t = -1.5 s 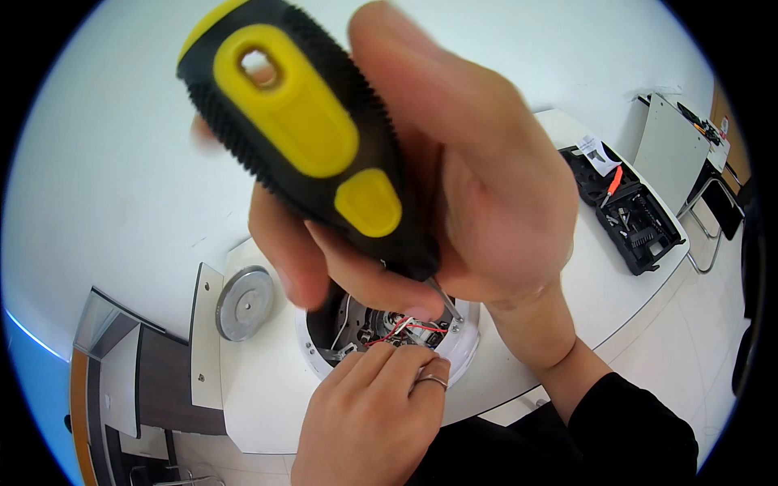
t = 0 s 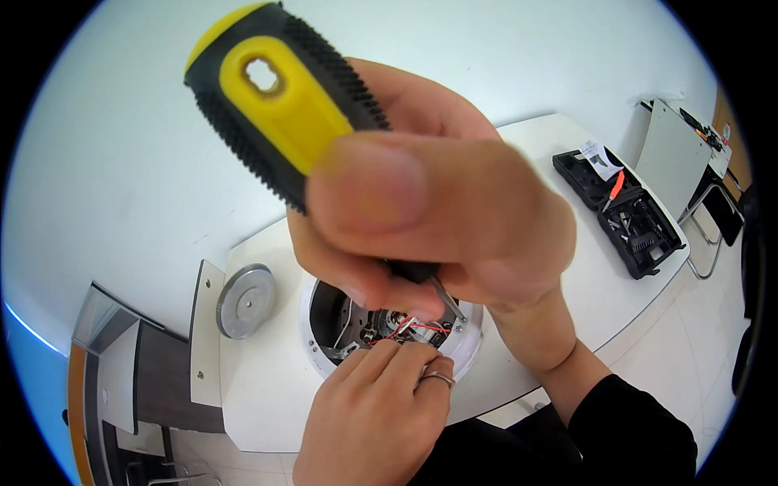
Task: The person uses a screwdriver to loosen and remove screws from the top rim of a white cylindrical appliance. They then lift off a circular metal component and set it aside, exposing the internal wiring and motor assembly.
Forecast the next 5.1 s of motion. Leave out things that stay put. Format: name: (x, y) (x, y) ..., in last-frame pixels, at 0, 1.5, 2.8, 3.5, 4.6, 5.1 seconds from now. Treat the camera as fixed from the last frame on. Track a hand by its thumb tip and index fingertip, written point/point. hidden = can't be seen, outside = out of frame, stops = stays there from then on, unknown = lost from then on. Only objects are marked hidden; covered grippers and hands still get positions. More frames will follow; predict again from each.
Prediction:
black and yellow screwdriver: (314, 140) (314, 191) (549, 102) (464, 121) (399, 168) (405, 157)
small metal screw: (462, 321) (463, 319) (406, 322) hidden hidden hidden
left hand: (442, 388)/(437, 379) (447, 393)/(433, 379) (412, 355)/(400, 319) (289, 297)/(291, 300) (274, 261)/(278, 259) (304, 262)/(312, 262)
right hand: (320, 79)/(288, 233) (306, 103)/(277, 211) (625, 66)/(539, 19) (532, 8)/(371, 47) (446, 24)/(313, 155) (459, 28)/(285, 119)

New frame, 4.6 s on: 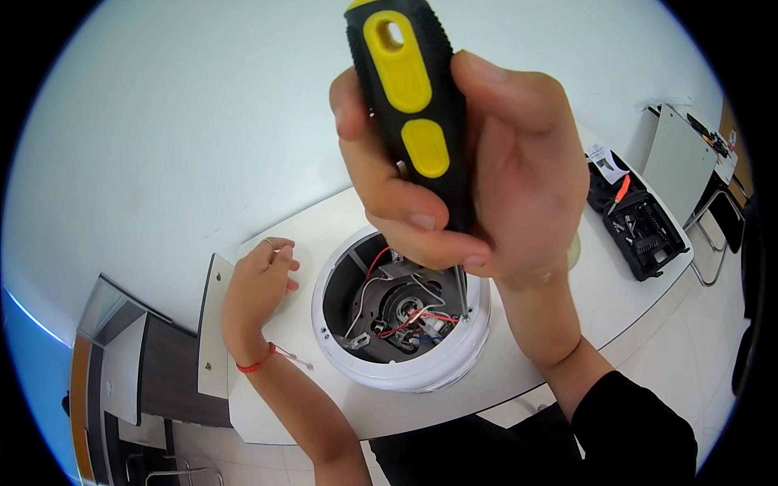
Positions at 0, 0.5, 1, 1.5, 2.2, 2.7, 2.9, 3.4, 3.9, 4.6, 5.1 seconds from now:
black and yellow screwdriver: (428, 158) (434, 149) (400, 158) (415, 151) (418, 171) (404, 172) (447, 165) (476, 145) (415, 171) (372, 192) (382, 193)
left hand: (290, 252)/(293, 251) (320, 253)/(327, 254) (328, 259)/(331, 257) (334, 257)/(321, 272) (333, 258)/(330, 265) (341, 265)/(350, 238) (345, 272)/(352, 236) (330, 272)/(347, 234) (318, 282)/(343, 237) stops
right hand: (471, 35)/(351, 143) (481, 39)/(336, 108) (424, 18)/(367, 158) (408, 18)/(308, 150) (451, 35)/(317, 65) (294, 29)/(331, 112) (342, 11)/(406, 97) (515, 27)/(356, 69) (468, 32)/(323, 127) (381, 73)/(335, 207) (403, 62)/(302, 175)

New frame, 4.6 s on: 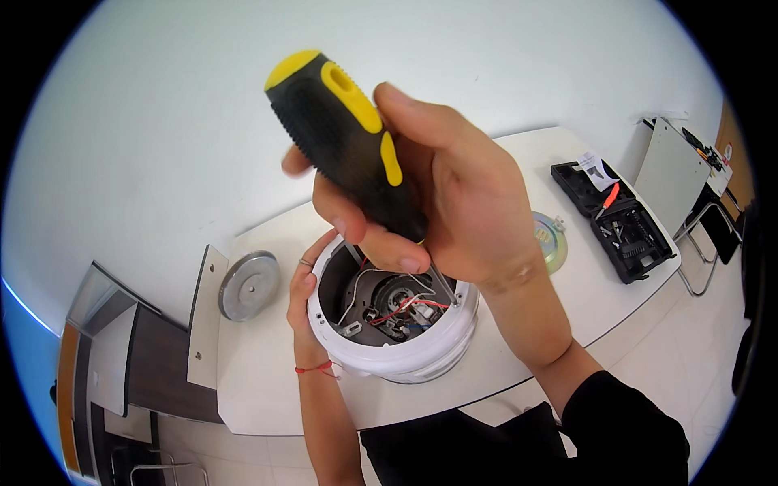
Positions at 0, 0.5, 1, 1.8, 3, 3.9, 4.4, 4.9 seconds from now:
black and yellow screwdriver: (371, 176) (378, 179) (393, 165) (394, 155) (388, 165) (392, 156) (393, 156) (488, 107)
small metal screw: (455, 305) (452, 303) (459, 302) (460, 299) (459, 298) (466, 296) (464, 298) (436, 293)
right hand: (384, 78)/(338, 190) (402, 69)/(310, 162) (411, 65)/(309, 144) (433, 48)/(344, 163) (410, 82)/(331, 174) (428, 67)/(339, 165) (436, 76)/(328, 148) (538, 62)/(427, 40)

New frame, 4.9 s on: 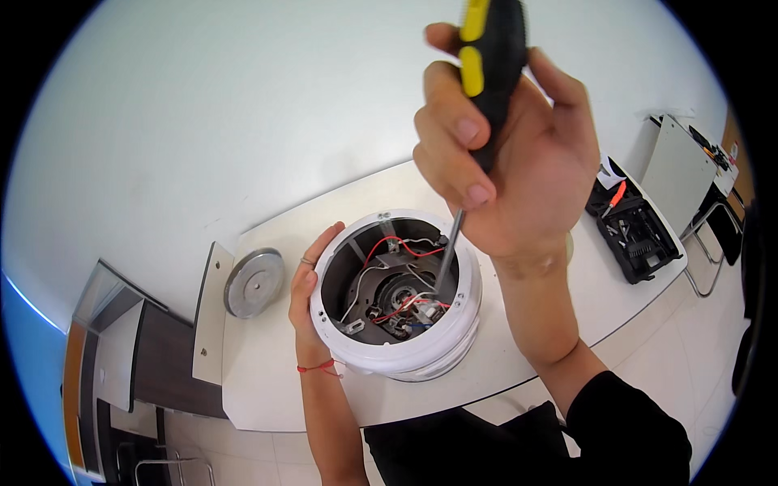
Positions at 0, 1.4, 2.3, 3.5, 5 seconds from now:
black and yellow screwdriver: (489, 103) (422, 148) (425, 113) (419, 107) (382, 114)
small metal screw: (435, 293) (314, 271) hidden hidden hidden
left hand: (308, 269)/(331, 229) (317, 280)/(306, 260) (332, 288)/(325, 287) (319, 272)/(340, 227) (323, 273)/(345, 227)
right hand: (540, 57)/(424, 36) (411, 79)/(410, 82) (398, 77)/(425, 83) (380, 86)/(410, 50) (371, 38)/(360, 49)

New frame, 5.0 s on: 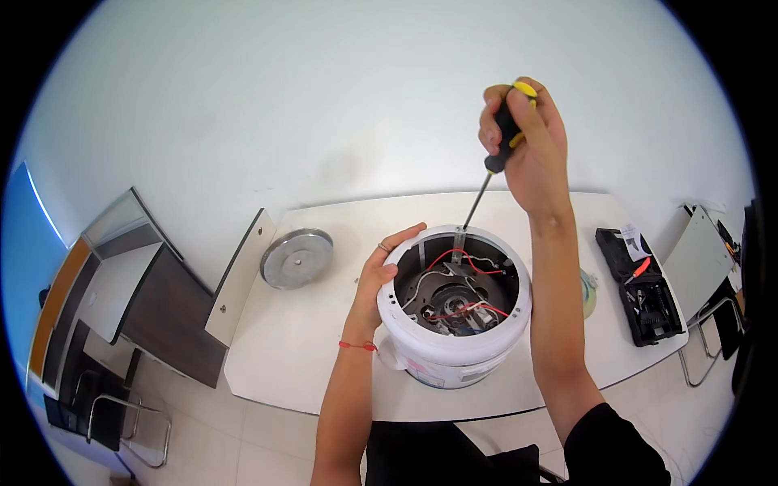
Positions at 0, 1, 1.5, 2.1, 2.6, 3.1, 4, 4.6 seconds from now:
black and yellow screwdriver: (502, 146) (497, 154) (488, 148) (497, 151) (494, 151) (489, 150) (499, 154) (486, 147)
right hand: (516, 87)/(499, 89) (524, 116)/(496, 88) (511, 110)/(482, 105) (530, 113)/(485, 118) (523, 108)/(475, 116) (512, 117)/(470, 124) (535, 114)/(471, 125) (513, 122)/(459, 116)

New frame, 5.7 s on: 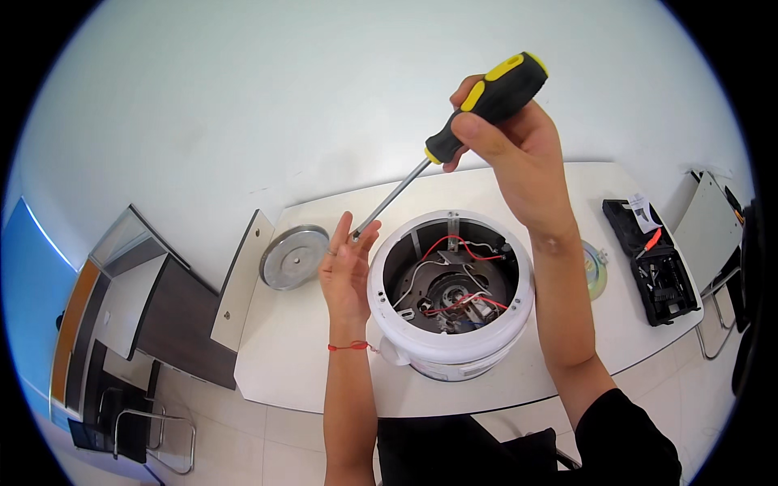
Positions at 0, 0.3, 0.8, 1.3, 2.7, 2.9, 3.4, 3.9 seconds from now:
black and yellow screwdriver: (456, 131) (442, 136) (491, 124) (483, 122) (465, 190) (452, 145) (462, 137) (494, 128)
left hand: (347, 245)/(348, 212) (353, 251)/(353, 236) (374, 263)/(367, 262) (369, 254)/(364, 253) (374, 249)/(402, 221) (376, 250)/(403, 220) stops
right hand: (456, 122)/(454, 98) (432, 128)/(436, 112) (470, 104)/(485, 111) (464, 111)/(485, 118) (467, 213)/(440, 173) (475, 166)/(442, 74) (447, 132)/(452, 62) (488, 84)/(499, 57)

